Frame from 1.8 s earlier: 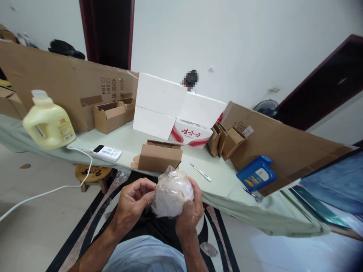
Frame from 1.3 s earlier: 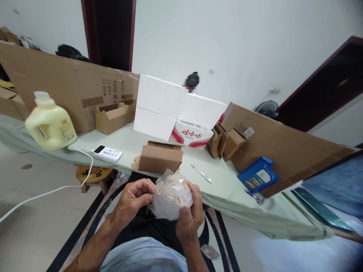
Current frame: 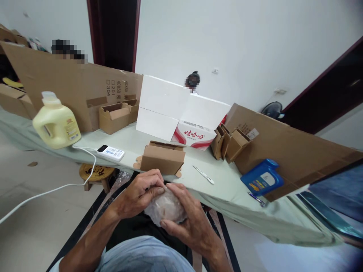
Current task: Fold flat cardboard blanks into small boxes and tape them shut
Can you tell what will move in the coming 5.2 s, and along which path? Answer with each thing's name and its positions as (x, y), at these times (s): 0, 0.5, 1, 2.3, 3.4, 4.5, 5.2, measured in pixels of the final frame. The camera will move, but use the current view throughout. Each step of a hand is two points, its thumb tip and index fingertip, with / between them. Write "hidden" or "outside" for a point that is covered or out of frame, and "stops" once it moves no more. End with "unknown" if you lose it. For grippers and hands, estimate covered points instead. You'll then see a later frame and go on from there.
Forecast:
crumpled ball of clear tape: (167, 207) (169, 202) (170, 202) (165, 194) (174, 188) (174, 186) (176, 184)
left hand: (164, 187)/(162, 197) (143, 174)/(150, 174) (154, 191)/(162, 189) (157, 175)/(154, 186) (155, 188)/(156, 193) (162, 200)/(156, 189) (165, 194)/(158, 182)
right hand: (161, 219)/(165, 186) (175, 211)/(178, 191) (176, 212)/(180, 191) (171, 197)/(173, 183) (190, 190)/(185, 179) (193, 190)/(179, 178) (193, 186)/(182, 172)

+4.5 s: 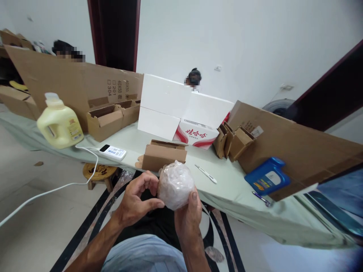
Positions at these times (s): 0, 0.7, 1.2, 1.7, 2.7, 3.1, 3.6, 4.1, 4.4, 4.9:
crumpled ball of clear tape: (175, 185) (177, 183) (171, 184) (164, 190) (163, 195) (163, 187) (168, 189) (213, 163) (199, 154) (183, 145)
left hand: (163, 198)/(157, 188) (166, 193)/(159, 180) (161, 192)/(162, 174) (150, 179)/(156, 172) (157, 179)/(161, 182) (159, 181)/(159, 163) (165, 184)/(167, 169) (162, 185)/(164, 171) (162, 192)/(166, 181) (151, 181)/(155, 173)
right hand: (194, 188)/(181, 176) (195, 185)/(183, 171) (181, 193)/(185, 175) (168, 204)/(181, 181) (160, 207)/(175, 179) (172, 187)/(173, 174) (172, 196)/(177, 176) (214, 167)/(222, 162) (200, 151)/(205, 152) (188, 141)/(191, 141)

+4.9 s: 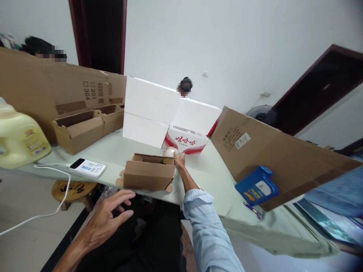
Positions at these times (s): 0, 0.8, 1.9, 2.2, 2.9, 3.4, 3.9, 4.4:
small brown cardboard box: (149, 173) (144, 176) (147, 174) (145, 173) (149, 172) (151, 176) (155, 171) (249, 163)
left hand: (130, 208)/(135, 196) (136, 158)/(142, 154) (140, 176)/(143, 164) (136, 174)/(137, 164) (132, 171)/(125, 150) (132, 159)/(127, 146) (129, 154)/(127, 149) (121, 162)/(121, 160)
right hand: (177, 150)/(180, 149) (163, 177)/(163, 171) (168, 183)/(171, 183) (168, 182)/(169, 186) (175, 176)/(180, 166) (177, 178)/(177, 174) (179, 195)/(185, 205) (238, 204)/(241, 223)

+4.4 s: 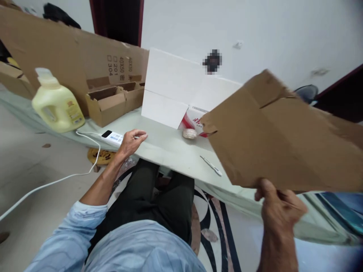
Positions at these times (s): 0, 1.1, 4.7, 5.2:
small brown cardboard box: (281, 140) (280, 153) hidden hidden
small brown cardboard box: (106, 106) (106, 106) (109, 100) (157, 109)
left hand: (146, 135)/(144, 135) (152, 142)/(152, 144) (110, 105)/(108, 105) (146, 118)/(148, 120)
right hand: (258, 178)/(258, 194) (271, 179)/(264, 190) unknown

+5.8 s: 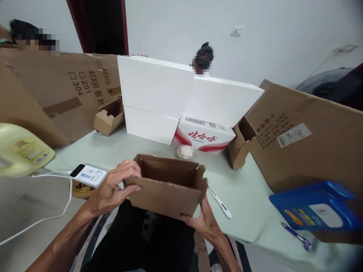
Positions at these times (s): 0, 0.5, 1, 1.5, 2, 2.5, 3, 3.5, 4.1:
small brown cardboard box: (166, 187) (174, 194) (168, 189) (163, 175) (163, 175) (163, 173) (165, 176) (169, 192) (171, 193)
short strip of clear tape: hidden (157, 237) (167, 213) (166, 197) (165, 180) (167, 182) (186, 181) (189, 153) hidden
left hand: (140, 181)/(142, 178) (128, 198)/(153, 178) (141, 204)/(144, 161) (145, 192)/(145, 151) (145, 191)/(153, 163) (149, 191)/(155, 166) (148, 180)/(153, 167) (143, 199)/(154, 181) (146, 199)/(155, 182)
right hand: (181, 210)/(195, 178) (200, 185)/(187, 190) (207, 186)/(204, 175) (168, 181)/(168, 175) (168, 175)/(165, 178) (172, 178)/(167, 182) (192, 172)/(189, 173) (192, 150)/(192, 152) (187, 151)/(189, 150)

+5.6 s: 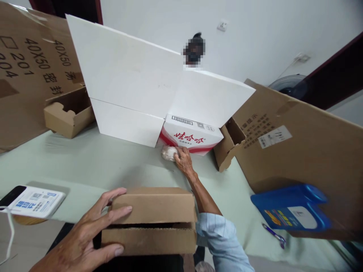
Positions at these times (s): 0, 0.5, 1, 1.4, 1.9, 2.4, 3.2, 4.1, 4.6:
small brown cardboard box: (151, 221) (150, 222) (150, 238) (152, 232) (155, 227) (158, 217) (157, 206) (159, 197) (298, 160)
left hand: (116, 236)/(127, 208) (109, 242)/(126, 205) (111, 245)/(120, 242) (106, 227)/(128, 238) (115, 233)/(122, 238) (118, 225)/(144, 214) (113, 193)/(127, 195) (126, 172)/(119, 165) (122, 200)/(120, 191)
right hand: (176, 153)/(173, 147) (178, 159)/(179, 153) (183, 248)/(192, 195) (174, 236)/(188, 194) (180, 237)/(189, 195) (172, 227)/(195, 188) (200, 220)/(201, 219) (188, 228)/(185, 227) (297, 189)/(284, 189)

